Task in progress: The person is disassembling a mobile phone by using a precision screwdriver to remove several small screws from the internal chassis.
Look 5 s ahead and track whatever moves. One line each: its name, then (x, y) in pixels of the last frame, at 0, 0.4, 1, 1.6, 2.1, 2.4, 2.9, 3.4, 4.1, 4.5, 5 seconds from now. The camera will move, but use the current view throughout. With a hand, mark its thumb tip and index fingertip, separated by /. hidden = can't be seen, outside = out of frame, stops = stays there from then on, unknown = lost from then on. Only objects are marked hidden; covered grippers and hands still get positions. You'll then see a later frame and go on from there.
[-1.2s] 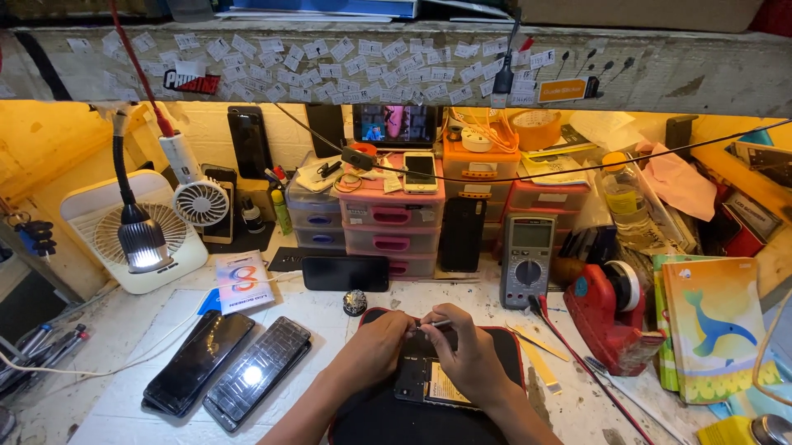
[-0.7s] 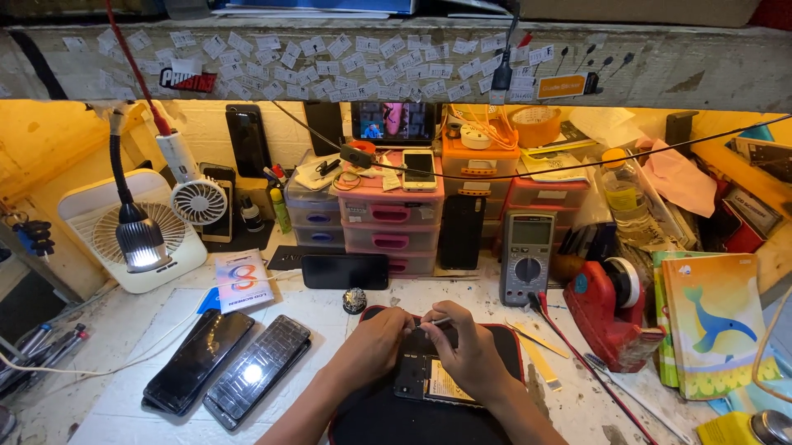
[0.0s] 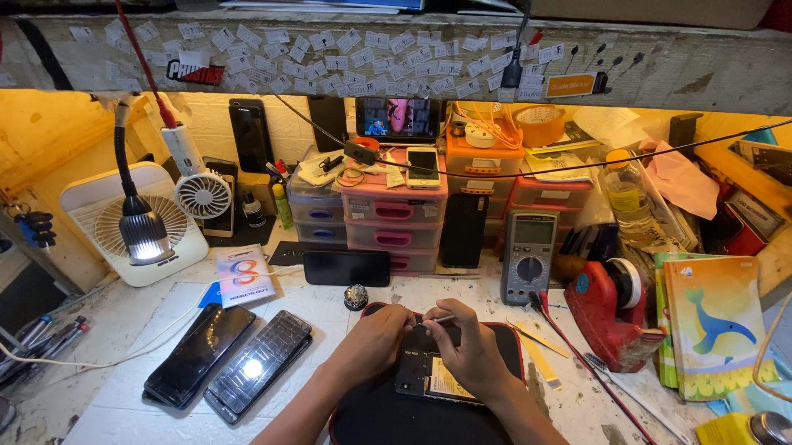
small silver precision screwdriver: (438, 319) (434, 318) (433, 316) (429, 320) (428, 322) (427, 322) (426, 322) (423, 336) (411, 347) (400, 355) (405, 349)
left hand: (404, 328)/(409, 328) (402, 330)/(408, 328) (395, 334)/(404, 330) (397, 337)/(402, 335) (401, 337)/(403, 334) (401, 337)/(402, 335) (404, 334)/(406, 332) (379, 307)/(390, 294) (379, 306)/(385, 294) (369, 301)/(377, 294) (381, 310)/(382, 309)
right hand: (427, 329)/(440, 304) (427, 329)/(437, 301) (426, 331)/(433, 301) (424, 335)/(425, 305) (422, 337)/(420, 308) (423, 336)/(421, 308) (423, 335)/(421, 307) (418, 345)/(415, 314) (406, 357)/(398, 330) (392, 369)/(384, 341) (403, 357)/(389, 325)

